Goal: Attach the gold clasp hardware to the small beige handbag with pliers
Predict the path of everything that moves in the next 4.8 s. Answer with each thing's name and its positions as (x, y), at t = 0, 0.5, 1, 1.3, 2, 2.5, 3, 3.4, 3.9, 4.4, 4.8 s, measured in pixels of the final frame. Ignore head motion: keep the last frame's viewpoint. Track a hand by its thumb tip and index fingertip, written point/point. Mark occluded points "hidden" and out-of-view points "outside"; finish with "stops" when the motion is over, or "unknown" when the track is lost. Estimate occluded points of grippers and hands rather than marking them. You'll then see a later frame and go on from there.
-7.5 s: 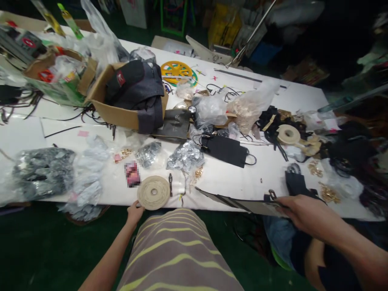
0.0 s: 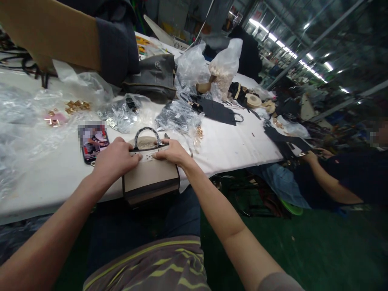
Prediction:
left hand: (141, 155)/(132, 153) (138, 153)/(133, 140) (137, 156)/(141, 149) (137, 157)/(141, 150) stops
right hand: (153, 156)/(154, 145) (153, 155)/(156, 141) (153, 155)/(155, 139) (153, 155)/(155, 139) (152, 139)/(150, 136) (139, 112)/(134, 111) (135, 109)/(133, 108) (127, 105)/(125, 103) (127, 100)/(126, 104) (130, 101)/(127, 100) (135, 98)/(133, 97)

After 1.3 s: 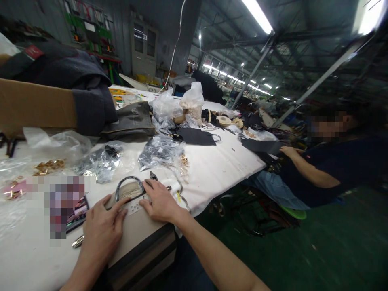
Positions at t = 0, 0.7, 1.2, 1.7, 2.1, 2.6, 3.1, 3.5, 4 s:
small metal clasp plate: hidden hidden hidden hidden hidden hidden (110, 149) (117, 146) (135, 196)
right hand: (140, 202)/(141, 183) (137, 185)/(135, 181) (121, 157)/(116, 158) (117, 155)/(115, 154) (108, 153)/(107, 151) (109, 149)/(107, 152) (111, 149)/(108, 149) (117, 146)/(114, 145) (138, 191)/(135, 193)

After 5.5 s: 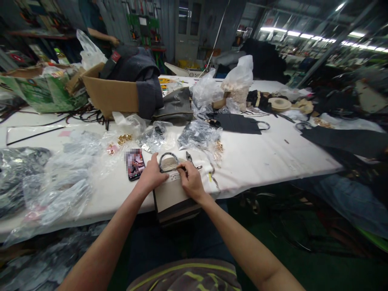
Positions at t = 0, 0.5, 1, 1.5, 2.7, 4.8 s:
right hand: (180, 168)/(177, 169) (179, 170)/(176, 170) (178, 170)/(176, 170) (178, 170)/(176, 170) (136, 162)/(133, 163) (178, 175)/(175, 178)

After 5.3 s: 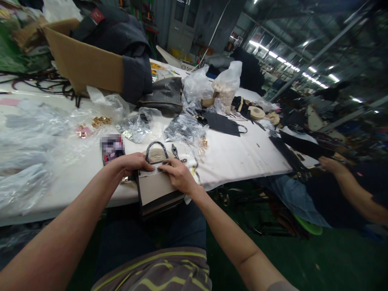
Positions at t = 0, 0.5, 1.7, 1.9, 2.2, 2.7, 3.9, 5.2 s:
dark pliers: (175, 152) (175, 152) (175, 152) (176, 148) (190, 145) (189, 149) (175, 160) (170, 159)
right hand: (168, 169)/(158, 169) (167, 172)/(158, 171) (172, 148)/(178, 151) (172, 148)/(176, 151) (190, 134)/(191, 135) (191, 131)/(191, 146) (173, 140)/(175, 159) (167, 141)/(171, 159)

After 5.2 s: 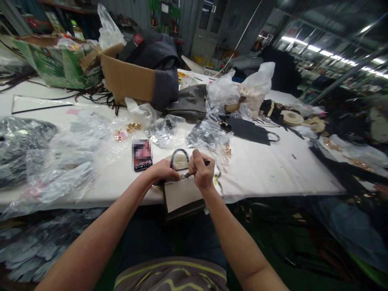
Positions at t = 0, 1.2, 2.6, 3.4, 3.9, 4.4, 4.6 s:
right hand: (195, 151)/(197, 168) (196, 151)/(199, 168) (193, 149)/(196, 166) (181, 136)/(190, 150) (207, 145)/(208, 163) (199, 137)/(204, 154) (196, 131)/(202, 147)

